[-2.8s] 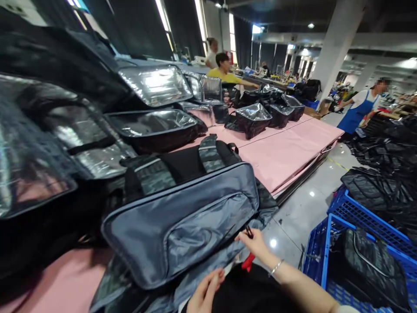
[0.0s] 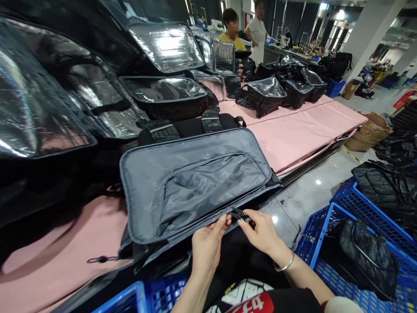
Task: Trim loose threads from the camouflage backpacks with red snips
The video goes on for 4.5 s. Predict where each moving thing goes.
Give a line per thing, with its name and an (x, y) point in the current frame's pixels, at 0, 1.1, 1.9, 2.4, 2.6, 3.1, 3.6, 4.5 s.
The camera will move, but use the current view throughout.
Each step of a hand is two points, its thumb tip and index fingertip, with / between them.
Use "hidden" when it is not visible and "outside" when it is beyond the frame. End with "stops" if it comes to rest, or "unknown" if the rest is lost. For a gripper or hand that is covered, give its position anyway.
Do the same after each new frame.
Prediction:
red thread snips: (243, 217) (248, 213) (247, 208) (247, 209) (246, 209) (226, 219) (253, 216) (249, 207)
left hand: (229, 217)/(226, 217) (225, 212)/(226, 215) (217, 221)/(219, 222) (216, 225)/(219, 226) (217, 223)/(218, 224) (219, 225)/(218, 223) (218, 224)/(220, 223) (212, 211)/(211, 210)
right hand: (241, 223)/(241, 219) (247, 218)/(245, 214) (235, 211)/(241, 214) (234, 211)/(240, 214) (235, 211)/(240, 216) (225, 220)/(220, 217) (243, 217)/(242, 227) (238, 208)/(242, 212)

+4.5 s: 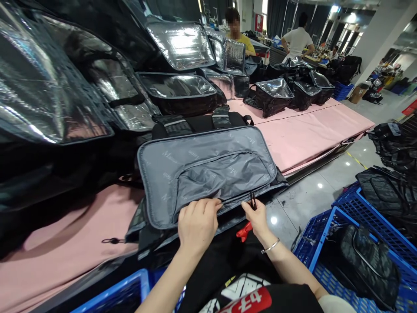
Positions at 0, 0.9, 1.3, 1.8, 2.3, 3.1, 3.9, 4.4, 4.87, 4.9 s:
red thread snips: (253, 204) (254, 203) (253, 202) (250, 214) (249, 212) (250, 210) (246, 212) (246, 211) (252, 202) (251, 202)
left hand: (219, 205)/(217, 204) (229, 221)/(229, 216) (233, 206)/(233, 208) (239, 208)/(235, 210) (239, 210)/(235, 210) (239, 210)/(236, 209) (237, 211)/(236, 211) (236, 212)/(236, 211) (228, 217)/(234, 214) (228, 218)/(234, 215)
right hand: (243, 204)/(246, 209) (245, 201)/(250, 209) (245, 202)/(248, 208) (246, 220)/(247, 215) (247, 216)/(247, 211) (251, 214)/(250, 212) (246, 217)/(245, 213) (247, 215)/(245, 214) (246, 207)/(249, 199) (245, 205)/(248, 199)

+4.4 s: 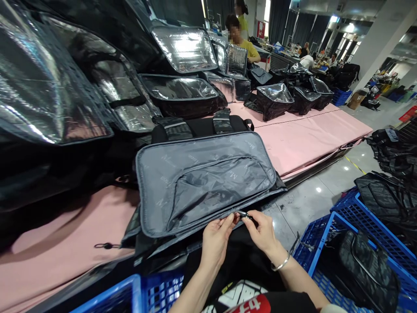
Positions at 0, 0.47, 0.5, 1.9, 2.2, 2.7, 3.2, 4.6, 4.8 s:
red thread snips: (245, 216) (251, 207) (251, 206) (245, 216) (238, 220) (227, 214) (250, 198) (263, 203) (259, 209)
left hand: (235, 216)/(235, 216) (227, 221)/(232, 218) (227, 222)/(232, 220) (206, 215)/(207, 218) (201, 211)/(203, 216) (201, 209)/(203, 214) (205, 210)/(204, 213) (213, 205)/(210, 209) (209, 205)/(207, 210)
right hand: (246, 220)/(244, 218) (245, 211)/(248, 203) (244, 209)/(247, 203) (242, 221)/(245, 213) (235, 224)/(237, 216) (228, 221)/(230, 213) (244, 200)/(247, 194) (260, 207)/(261, 203) (256, 212)/(260, 207)

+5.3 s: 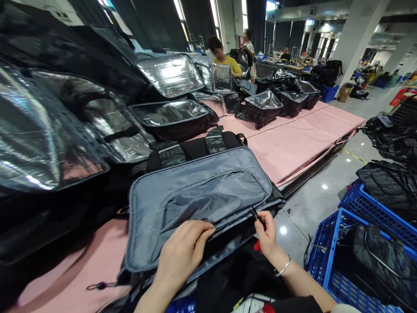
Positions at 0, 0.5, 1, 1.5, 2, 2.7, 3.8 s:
camouflage backpack: (199, 198) (199, 202) (198, 203) (194, 208) (191, 209) (191, 207) (201, 204)
red thread snips: (259, 219) (253, 218) (254, 221) (251, 229) (244, 225) (243, 224) (253, 225)
left hand: (210, 232)/(210, 231) (213, 241)/(213, 228) (219, 250)/(226, 247) (217, 245)/(220, 246) (216, 247)/(219, 247) (217, 245)/(220, 247) (227, 235)/(233, 240)
right hand: (255, 224)/(255, 219) (242, 221)/(249, 228) (240, 225)/(249, 231) (250, 235)/(249, 229) (243, 228)/(243, 225) (240, 227)/(242, 225) (242, 223)/(244, 231)

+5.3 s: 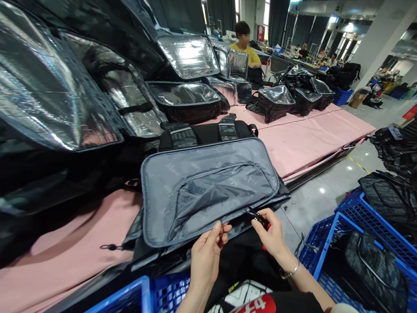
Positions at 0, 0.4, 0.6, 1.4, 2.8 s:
camouflage backpack: (210, 187) (209, 189) (214, 188) (222, 224) (218, 212)
red thread snips: (259, 218) (284, 201) (281, 197) (291, 203) (268, 236)
left hand: (222, 226)/(223, 228) (215, 231)/(221, 231) (188, 243)/(192, 243) (141, 270)/(160, 266) (181, 250)/(187, 252)
right hand: (255, 222)/(257, 219) (278, 198)/(280, 193) (273, 195)/(275, 194) (287, 202)/(282, 205) (254, 218)/(255, 210)

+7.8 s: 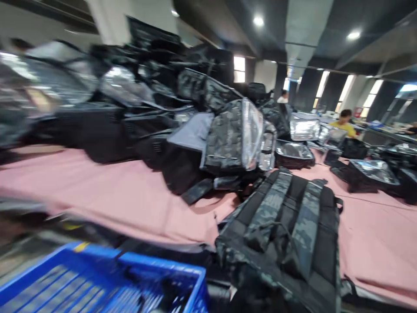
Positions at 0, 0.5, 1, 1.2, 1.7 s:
camouflage backpack: (281, 243) (289, 221) (290, 233) (287, 234) (287, 230)
red thread snips: hidden outside outside outside (376, 303)

